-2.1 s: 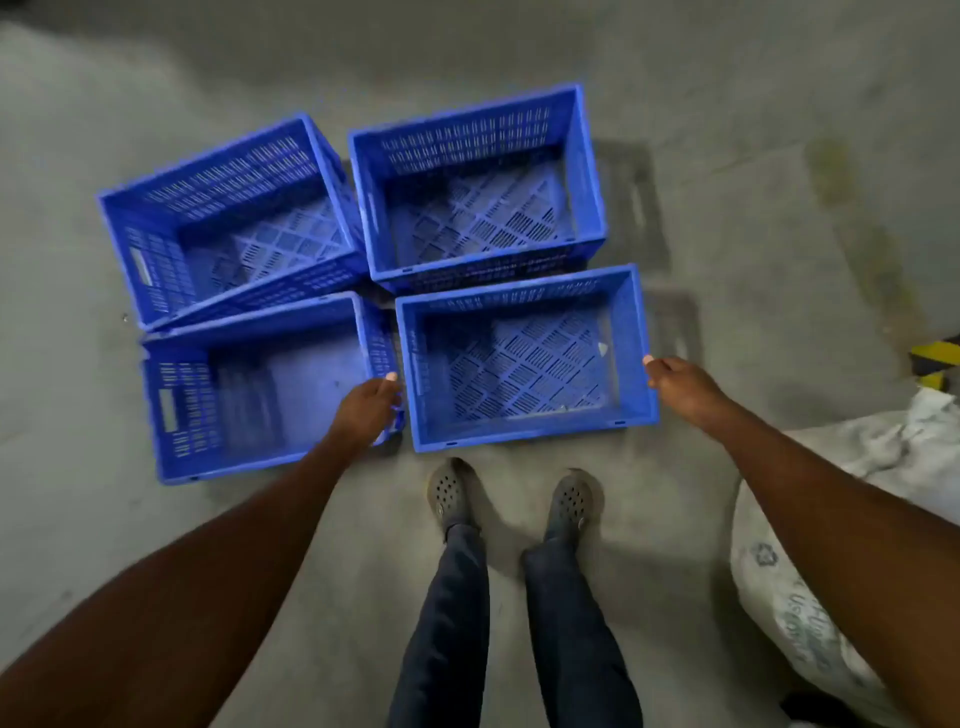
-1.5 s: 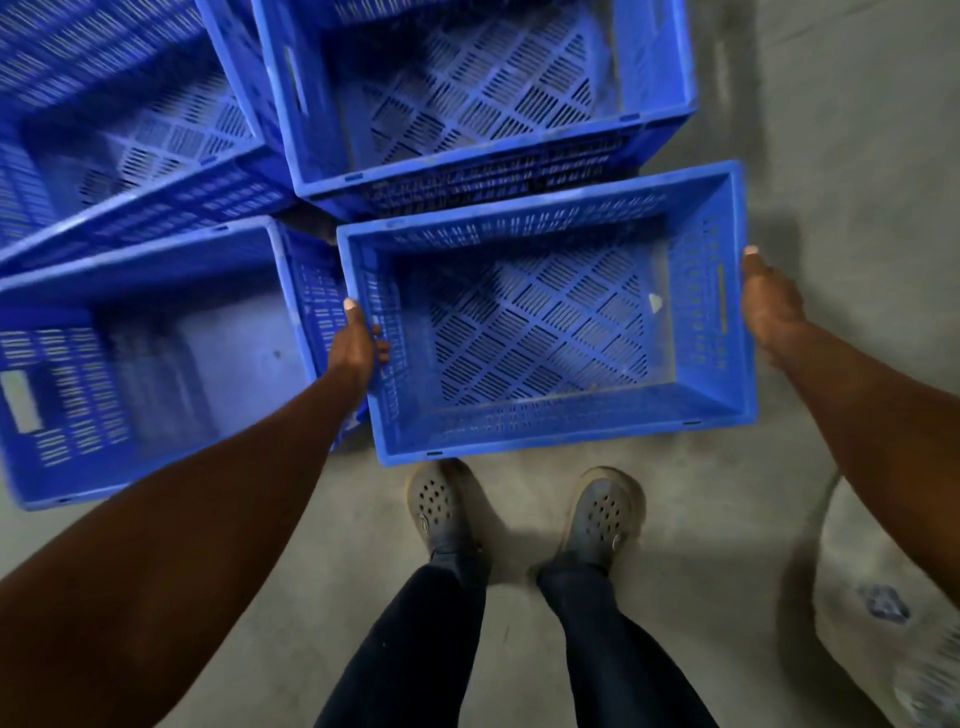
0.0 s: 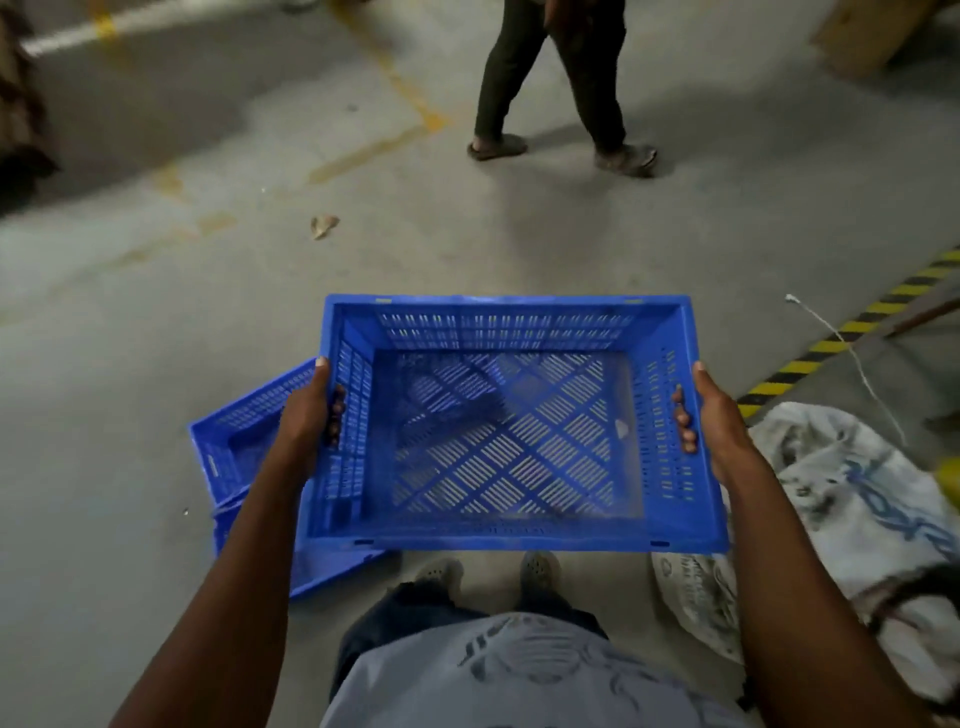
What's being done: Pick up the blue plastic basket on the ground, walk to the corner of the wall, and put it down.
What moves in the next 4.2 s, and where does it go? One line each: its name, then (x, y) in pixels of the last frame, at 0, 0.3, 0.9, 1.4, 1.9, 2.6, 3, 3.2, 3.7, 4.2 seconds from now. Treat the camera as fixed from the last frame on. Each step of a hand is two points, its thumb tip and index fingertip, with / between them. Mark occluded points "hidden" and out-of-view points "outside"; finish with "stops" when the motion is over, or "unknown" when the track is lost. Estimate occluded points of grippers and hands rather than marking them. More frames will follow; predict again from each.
blue basket with lattice bottom: (513, 426) (527, 462) outside outside outside hidden hidden hidden hidden hidden
left hand: (325, 355)/(342, 398) (381, 319)/(383, 366) (613, 491)/(575, 505) outside unknown
right hand: (698, 361)/(678, 402) (760, 481)/(717, 513) outside unknown

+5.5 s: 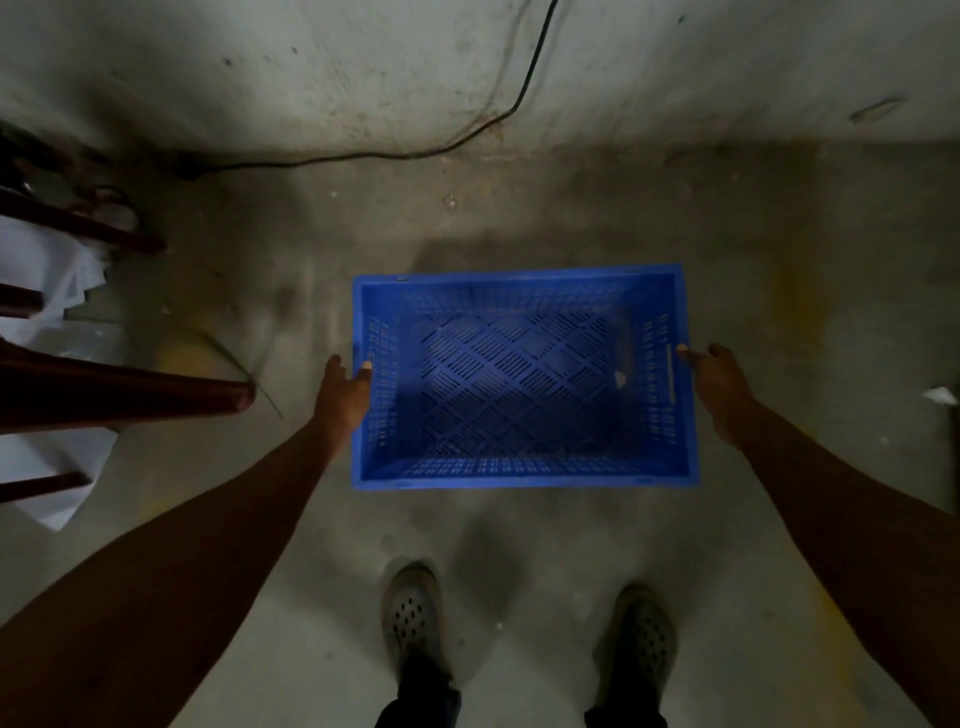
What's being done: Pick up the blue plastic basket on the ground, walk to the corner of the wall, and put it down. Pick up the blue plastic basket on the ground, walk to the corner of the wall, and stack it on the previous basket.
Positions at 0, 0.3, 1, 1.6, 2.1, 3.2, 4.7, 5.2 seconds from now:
left hand: (366, 362)/(339, 363) (352, 401)/(358, 409) unknown
right hand: (681, 337)/(704, 346) (724, 391)/(724, 405) unknown

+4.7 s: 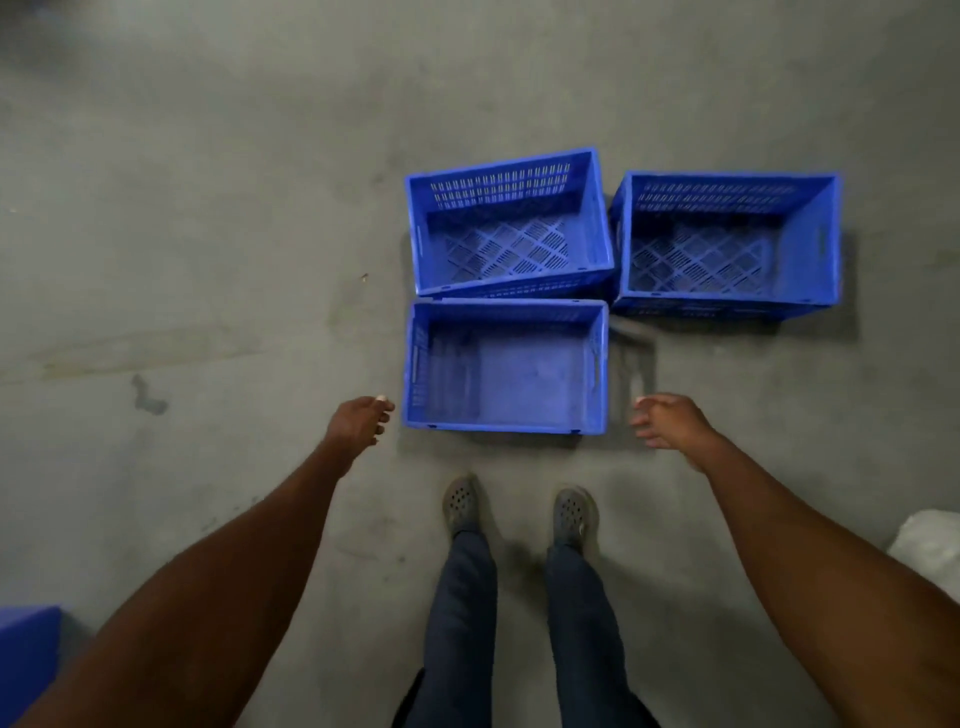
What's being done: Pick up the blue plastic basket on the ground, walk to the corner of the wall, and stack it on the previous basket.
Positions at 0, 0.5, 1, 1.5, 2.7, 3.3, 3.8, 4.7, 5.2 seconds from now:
blue basket with solid bottom: (507, 368) (509, 366) (506, 369) (509, 391) (710, 680) outside outside outside outside
left hand: (382, 404)/(393, 415) (406, 346)/(410, 367) (404, 341)/(412, 362) (339, 344)/(354, 378) (368, 359)/(384, 451) outside outside unknown
right hand: (637, 403)/(632, 409) (603, 348)/(607, 365) (604, 343)/(592, 365) (685, 338)/(664, 373) outside outside unknown

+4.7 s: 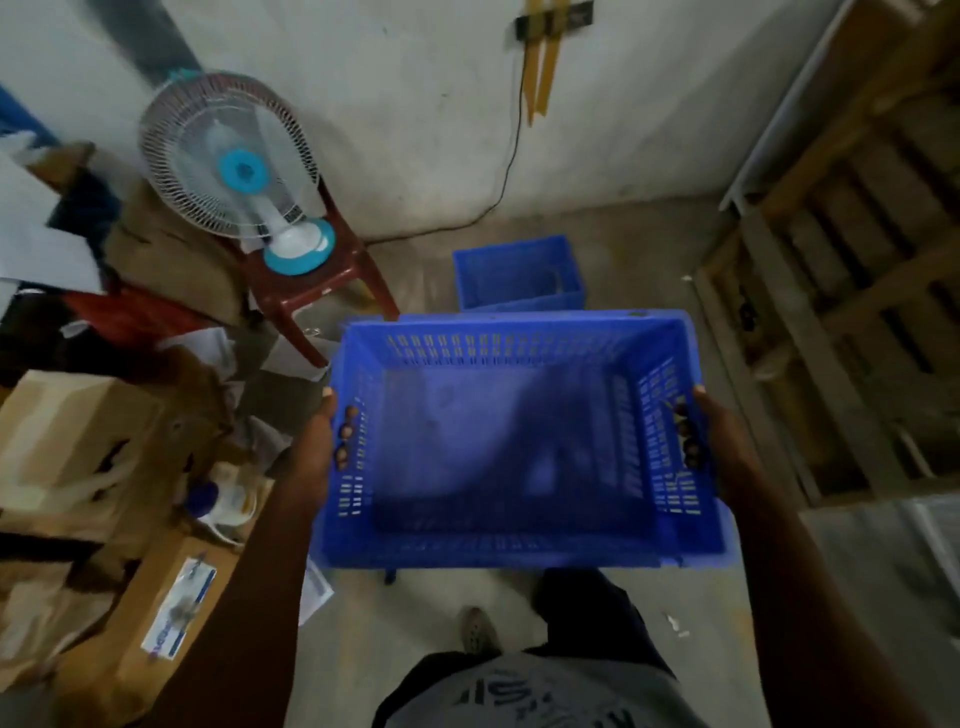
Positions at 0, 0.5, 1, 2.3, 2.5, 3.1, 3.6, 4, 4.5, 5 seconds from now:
blue basket with solid bottom: (521, 444) (546, 255) (527, 182) (520, 237) stops
left hand: (333, 388)/(355, 415) (407, 226)/(422, 246) (422, 176)/(433, 180) (453, 241)/(459, 242) (454, 241)/(458, 246) (460, 246)/(464, 248) (459, 201)/(465, 200) (433, 166)/(445, 172) (410, 235)/(419, 238) (449, 447)/(451, 440)
right hand: (694, 388)/(674, 412) (671, 206)/(659, 229) (626, 142)/(617, 159) (578, 220)/(574, 224) (582, 219)/(576, 225) (579, 221)/(579, 235) (579, 187)/(574, 195) (569, 144)/(565, 155) (534, 172)/(532, 184) (456, 264)/(461, 276)

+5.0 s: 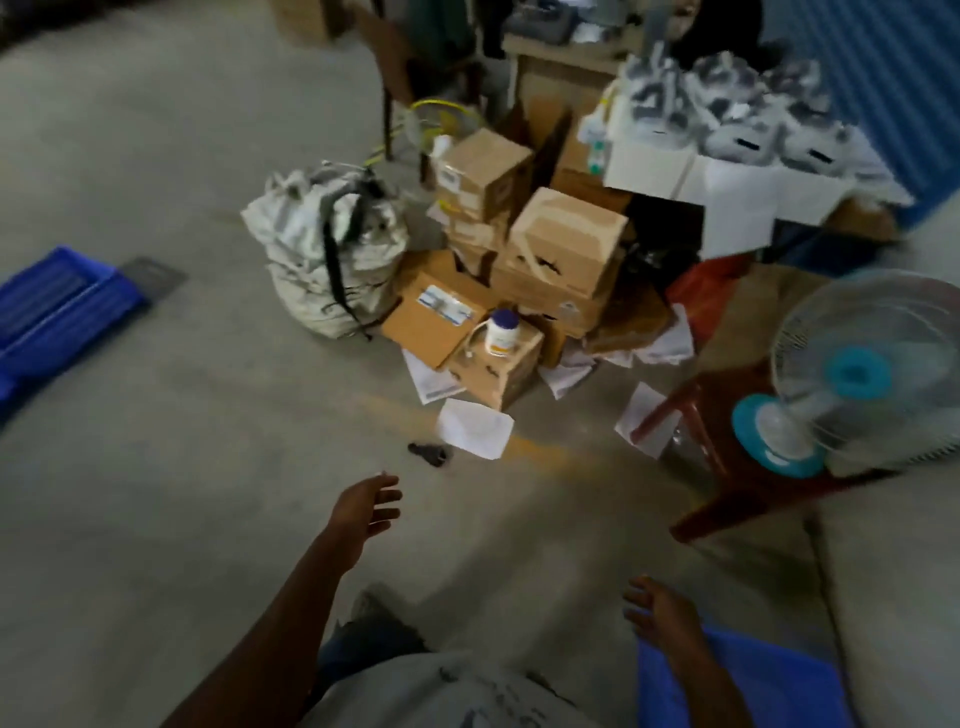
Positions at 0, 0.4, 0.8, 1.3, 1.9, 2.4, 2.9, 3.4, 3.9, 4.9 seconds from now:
left hand: (388, 478)/(402, 487) (118, 490)/(145, 494) outside/(8, 503) outside outside outside outside outside outside outside
right hand: (641, 589)/(629, 592) (434, 449)/(434, 462) (279, 375)/(282, 387) (161, 293)/(163, 303) outside outside outside outside outside outside

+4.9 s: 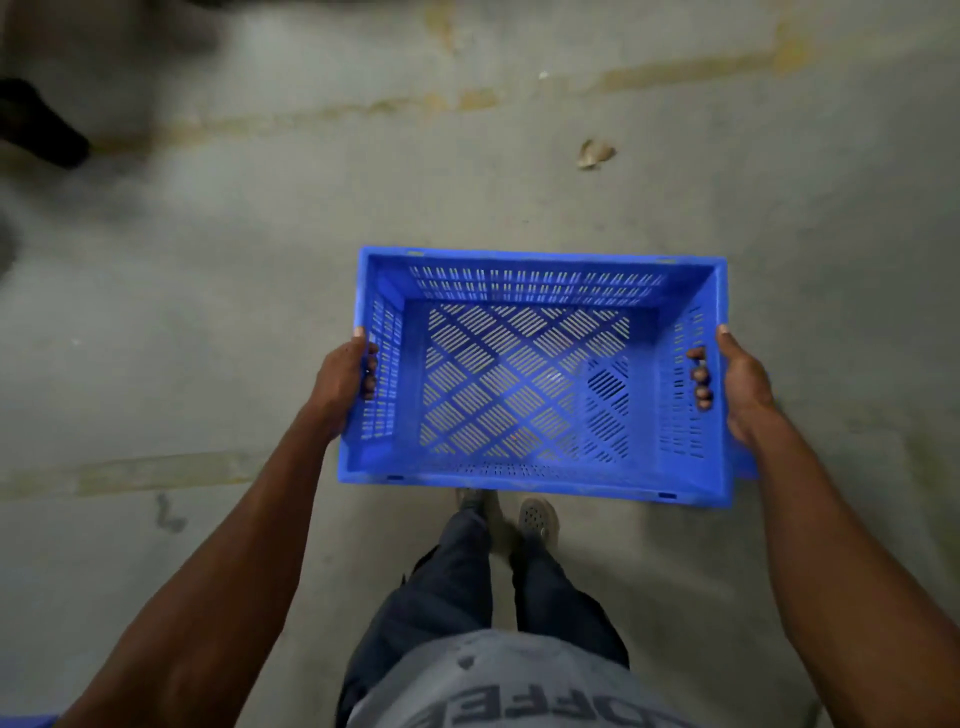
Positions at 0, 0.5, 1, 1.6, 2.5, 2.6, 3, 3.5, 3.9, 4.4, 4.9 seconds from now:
blue basket with lattice bottom: (537, 375) (612, 419) (675, 594) outside outside outside outside outside outside outside outside
left hand: (363, 327)/(375, 354) (460, 277)/(462, 312) (667, 374)/(636, 403) outside outside outside outside unknown
right hand: (723, 325)/(695, 358) (899, 508)/(828, 518) outside outside outside outside outside unknown

